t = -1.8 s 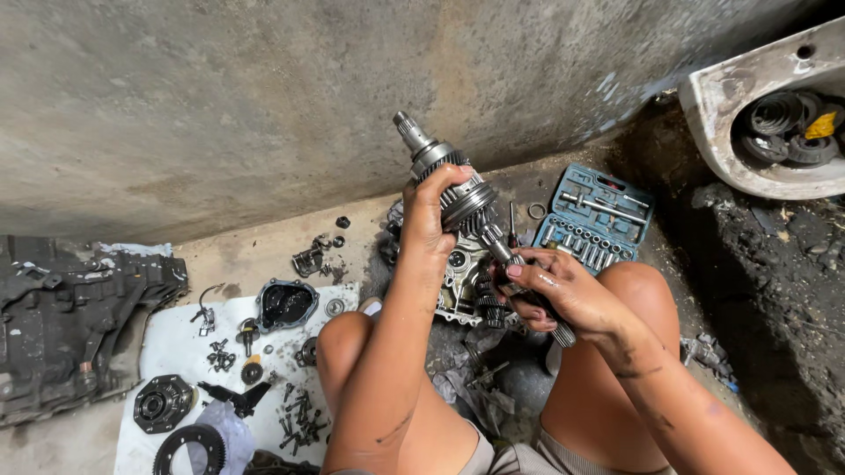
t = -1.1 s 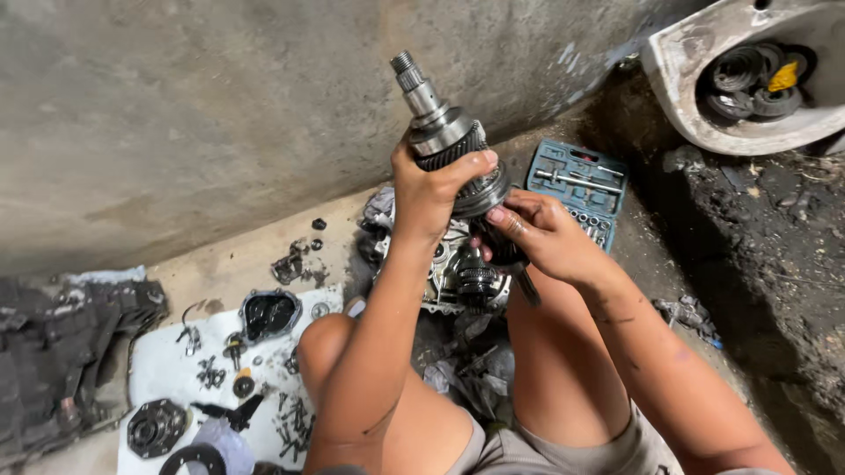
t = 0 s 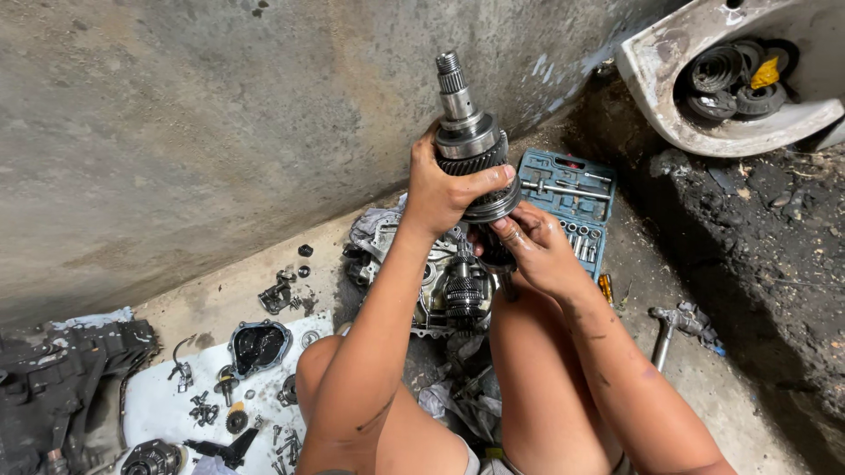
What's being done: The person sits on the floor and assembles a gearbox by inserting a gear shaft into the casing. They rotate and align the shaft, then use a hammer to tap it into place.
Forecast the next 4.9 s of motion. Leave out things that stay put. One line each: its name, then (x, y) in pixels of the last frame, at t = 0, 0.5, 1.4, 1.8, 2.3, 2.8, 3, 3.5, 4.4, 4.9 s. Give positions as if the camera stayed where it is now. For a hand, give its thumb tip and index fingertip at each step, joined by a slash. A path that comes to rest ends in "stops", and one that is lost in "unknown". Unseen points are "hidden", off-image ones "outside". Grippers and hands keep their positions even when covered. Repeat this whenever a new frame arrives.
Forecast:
steel gear shaft assembly: (481, 175) (483, 164) (508, 162) (544, 158) (570, 157) (599, 153) (610, 150) (613, 147) (456, 238) (421, 192)
left hand: (506, 168)/(490, 136) (510, 156)/(493, 129) (545, 161)/(530, 123) (584, 153)/(566, 115) (620, 158)/(599, 119) (673, 155)/(643, 96) (683, 155)/(655, 98) (678, 153)/(651, 99) (474, 234)/(456, 221) (440, 193)/(419, 170)
right hand: (492, 221)/(480, 220) (499, 213)/(490, 201) (519, 222)/(514, 168) (548, 218)/(549, 153) (571, 218)/(574, 150) (590, 224)/(598, 143) (612, 220)/(614, 132) (613, 216)/(627, 138) (472, 267)/(465, 232) (438, 223)/(425, 194)

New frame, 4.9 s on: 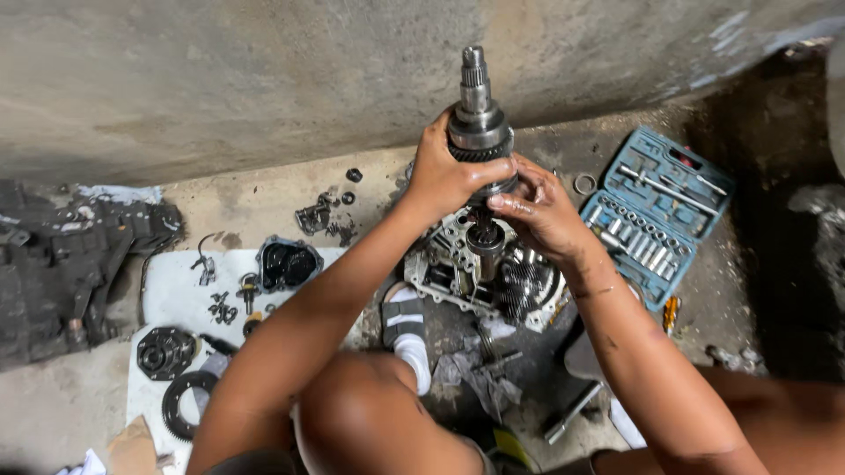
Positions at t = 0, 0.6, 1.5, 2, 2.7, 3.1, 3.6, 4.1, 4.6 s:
steel gear shaft assembly: (482, 152) (455, 188) (466, 180) (475, 171) (485, 168) (493, 168) stops
left hand: (509, 163)/(489, 121) (475, 198)/(460, 165) (485, 196)/(476, 160) (496, 190)/(485, 158) (506, 178)/(496, 145) (514, 180)/(504, 147) stops
right hand: (492, 200)/(485, 155) (468, 231)/(464, 195) (459, 217)/(469, 180) (468, 211)/(483, 173) (472, 207)/(491, 169) (481, 211)/(502, 170) (483, 205)/(511, 163) (486, 204)/(511, 164) (499, 211)/(514, 174)

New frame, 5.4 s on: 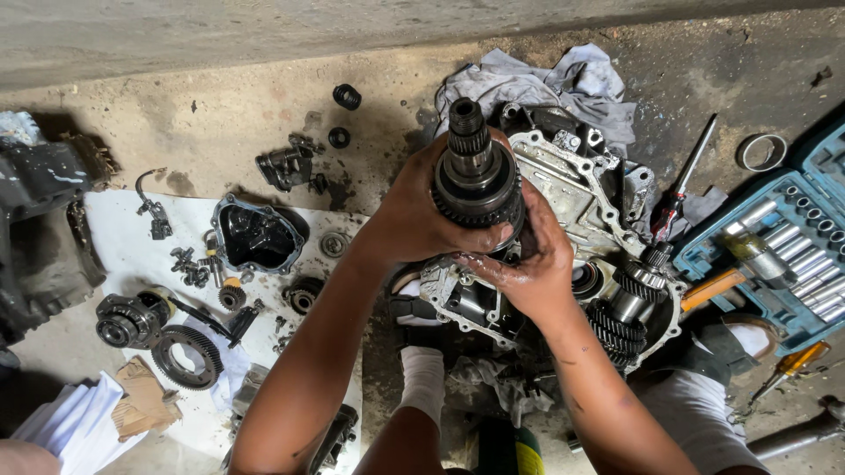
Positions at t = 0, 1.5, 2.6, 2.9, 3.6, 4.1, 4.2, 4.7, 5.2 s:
steel gear shaft assembly: (477, 187) (496, 167) (510, 166) (508, 177) (486, 197) (468, 194) (453, 197) (414, 213) (447, 241)
left hand: (506, 240)/(501, 148) (536, 226)/(509, 129) (543, 222)/(510, 124) (543, 227)/(507, 144) (523, 257)/(495, 163) (506, 244)/(475, 166) (490, 243)/(457, 172) (428, 218)/(400, 181) (453, 241)/(443, 210)
right hand: (462, 258)/(509, 182) (468, 227)/(514, 163) (476, 235)/(503, 171) (476, 235)/(507, 172) (464, 255)/(505, 190) (465, 262)/(511, 188) (455, 266)/(498, 195) (427, 263)/(452, 192) (483, 290)/(497, 236)

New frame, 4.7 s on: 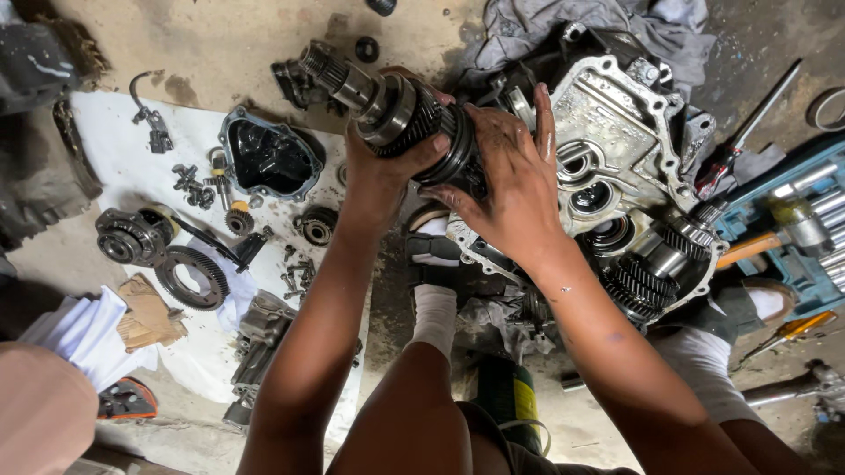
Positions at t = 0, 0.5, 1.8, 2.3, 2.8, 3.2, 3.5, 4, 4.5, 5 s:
steel gear shaft assembly: (429, 132) (465, 168) (719, 314) outside outside outside outside outside outside outside
left hand: (445, 139)/(415, 92) (473, 167)/(464, 130) (784, 351)/(792, 299) outside outside outside outside outside outside outside
right hand: (438, 193)/(476, 110) (498, 227)/(522, 168) (686, 358)/(651, 338) (673, 465)/(662, 402) outside/(716, 446) outside outside/(804, 403) outside/(812, 412) outside/(737, 431) outside/(779, 467)

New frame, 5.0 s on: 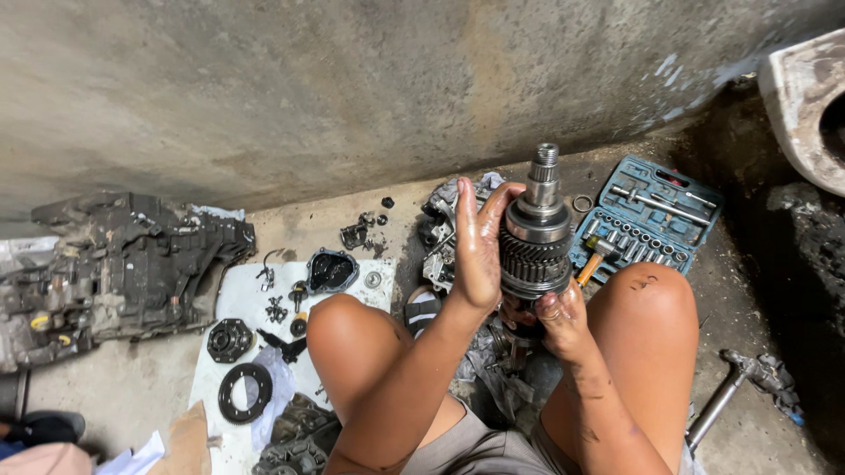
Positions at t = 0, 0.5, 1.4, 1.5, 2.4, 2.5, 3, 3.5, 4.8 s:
steel gear shaft assembly: (535, 253) (555, 254) (526, 271) (519, 271) (512, 262) (524, 265) (553, 298) (567, 312) (741, 196)
left hand: (459, 189)/(527, 192) (482, 184)/(562, 194) (544, 310)/(564, 238) (543, 305)/(556, 236) (548, 278)/(545, 222) (559, 281)/(558, 224) (599, 324)/(603, 252) (615, 341)/(621, 265) (788, 220)/(794, 149)
right hand: (545, 297)/(530, 270) (586, 291)/(535, 261) (550, 317)/(519, 274) (543, 317)/(514, 276) (512, 314)/(503, 300) (526, 319)/(522, 295) (558, 364)/(554, 310) (558, 383)/(577, 317) (762, 255)/(719, 221)

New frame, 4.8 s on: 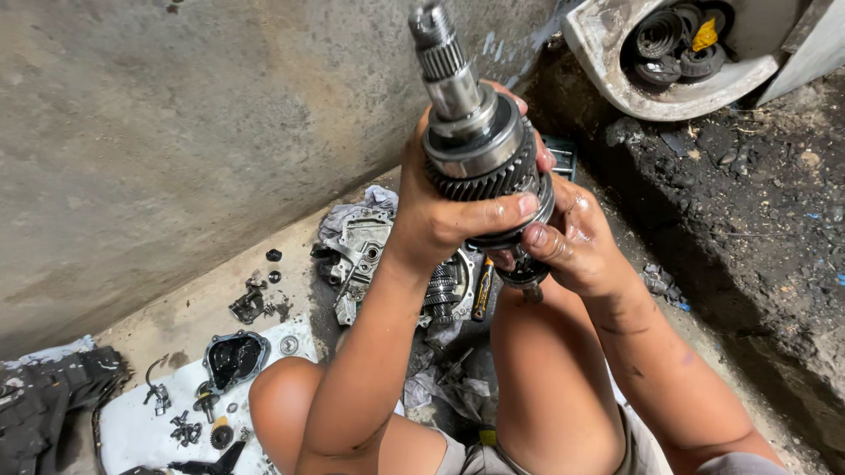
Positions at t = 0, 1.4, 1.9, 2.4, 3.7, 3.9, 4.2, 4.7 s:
steel gear shaft assembly: (491, 178) (307, 241) (261, 280) (270, 285) (399, 260) (411, 260) (436, 243) (483, 125)
light grey cloth rag: (618, 398) (618, 398) (609, 384) (657, 344) (583, 344) (554, 329) (580, 296) (552, 294)
left hand: (526, 200)/(509, 120) (262, 229)/(295, 198) (224, 265)/(259, 231) (227, 274)/(258, 234) (365, 249)/(379, 179) (382, 248)/(395, 180) (416, 237)/(425, 167) (484, 113)/(496, 46)
right hand: (532, 233)/(498, 199) (610, 324)/(607, 309) (588, 392)/(593, 388) (682, 366)/(680, 363) (595, 339)/(594, 309) (594, 346)/(585, 310) (614, 291)/(606, 258) (554, 287)/(544, 257)

